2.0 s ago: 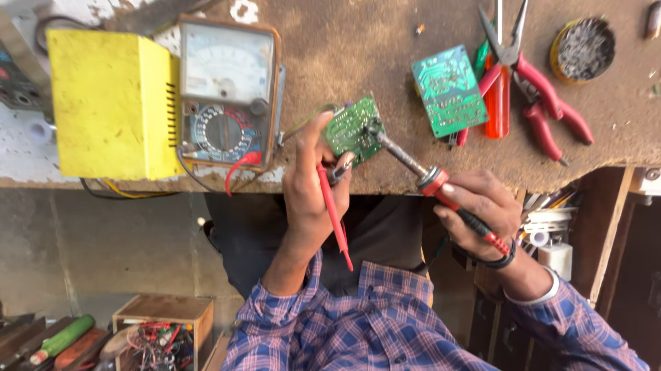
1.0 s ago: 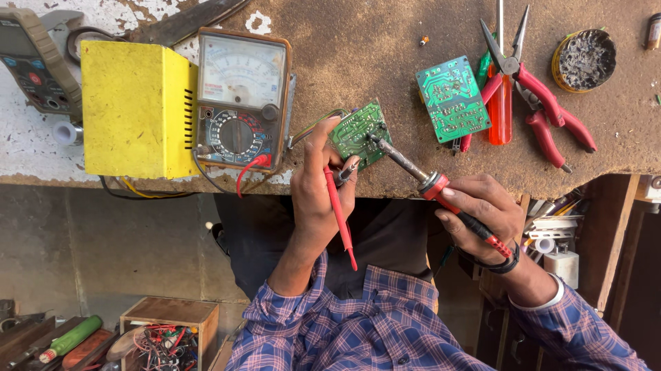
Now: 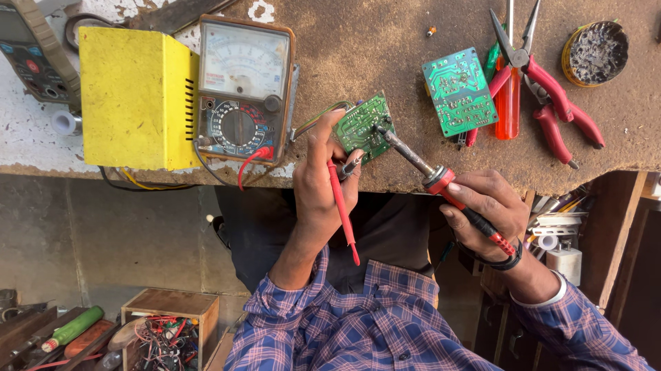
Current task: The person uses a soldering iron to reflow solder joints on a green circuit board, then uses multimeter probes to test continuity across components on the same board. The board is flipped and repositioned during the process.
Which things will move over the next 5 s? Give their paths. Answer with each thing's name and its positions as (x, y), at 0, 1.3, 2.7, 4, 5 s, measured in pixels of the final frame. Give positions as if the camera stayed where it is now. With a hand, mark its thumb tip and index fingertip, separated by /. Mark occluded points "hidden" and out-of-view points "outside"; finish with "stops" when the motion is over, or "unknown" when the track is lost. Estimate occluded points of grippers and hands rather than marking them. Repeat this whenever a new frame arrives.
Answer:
red and black soldering iron: (439, 180) (438, 180) (439, 179) (630, 91) (442, 171)
right hand: (440, 207)/(452, 186) (439, 205)/(450, 184) (441, 202)/(453, 181) (618, 118)/(643, 101) (444, 193)/(458, 173)

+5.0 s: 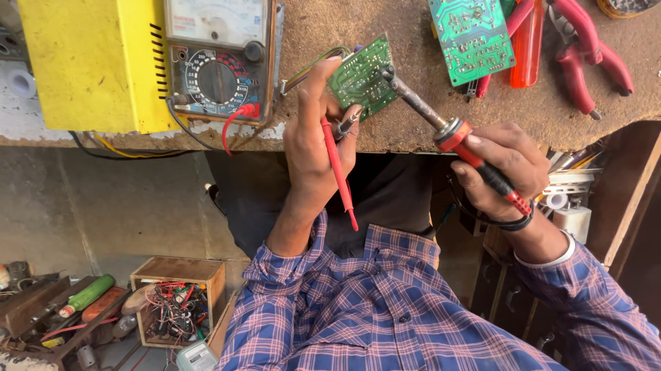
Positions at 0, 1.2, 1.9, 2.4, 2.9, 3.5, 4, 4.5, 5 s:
right hand: (454, 159)/(470, 137) (453, 161)/(469, 138) (481, 147)/(475, 128) (458, 161)/(474, 138) (451, 166)/(468, 147) (450, 169)/(469, 149) (455, 165)/(471, 136) (441, 174)/(458, 153) (452, 165)/(467, 136)

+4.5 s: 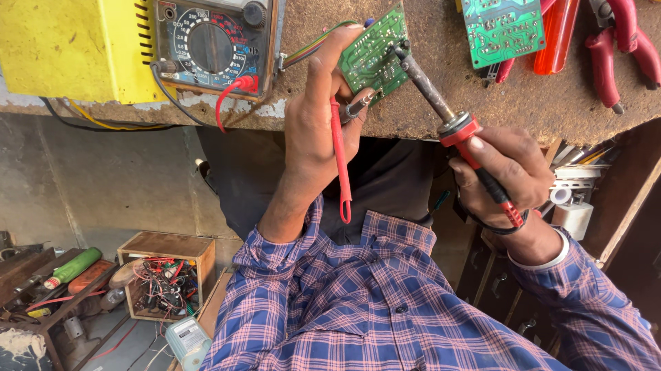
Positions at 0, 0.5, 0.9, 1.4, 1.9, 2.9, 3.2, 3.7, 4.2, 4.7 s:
red and black soldering iron: (459, 130) (465, 118) (461, 130) (463, 128) (465, 120) (463, 127) stops
right hand: (451, 163)/(471, 142) (463, 154)/(482, 123) (457, 158)/(476, 137) (458, 159)/(477, 138) (470, 152)/(487, 128) (462, 157)/(481, 133) stops

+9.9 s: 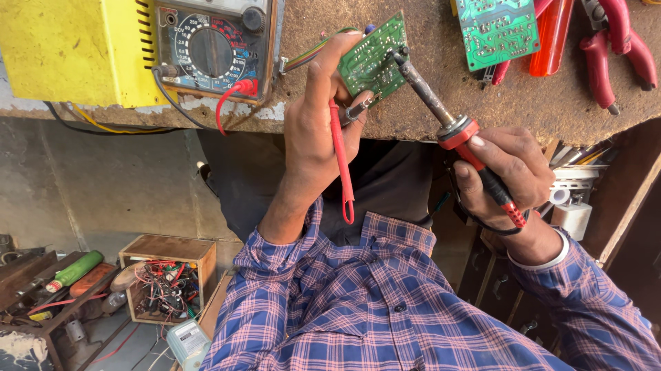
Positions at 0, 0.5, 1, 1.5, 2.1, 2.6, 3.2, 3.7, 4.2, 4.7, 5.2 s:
red and black soldering iron: (458, 133) (458, 138) (455, 136) (466, 120) (461, 127) outside outside (559, 107) (462, 129) stops
right hand: (457, 159)/(473, 142) (460, 165)/(474, 145) (455, 161)/(470, 141) (480, 143)/(482, 123) (468, 155)/(480, 131) outside outside (562, 143)/(578, 118) (462, 155)/(480, 132) (458, 160)/(477, 137) (458, 157)/(476, 138)

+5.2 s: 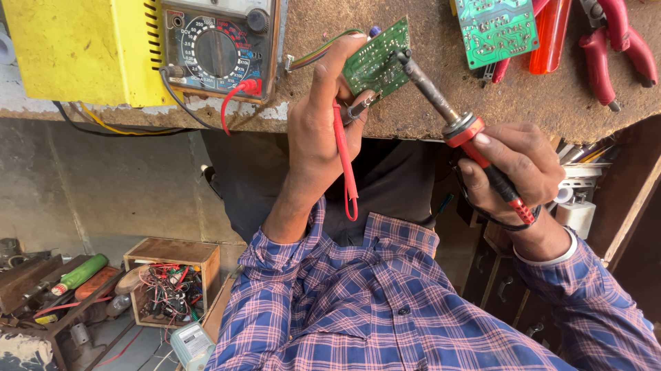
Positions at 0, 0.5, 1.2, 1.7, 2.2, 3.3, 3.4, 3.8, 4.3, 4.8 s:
left hand: (374, 94)/(352, 48) (372, 96)/(352, 48) (370, 96)/(349, 47) (367, 97)/(349, 49) (367, 99)/(349, 45) (368, 104)/(358, 54) stops

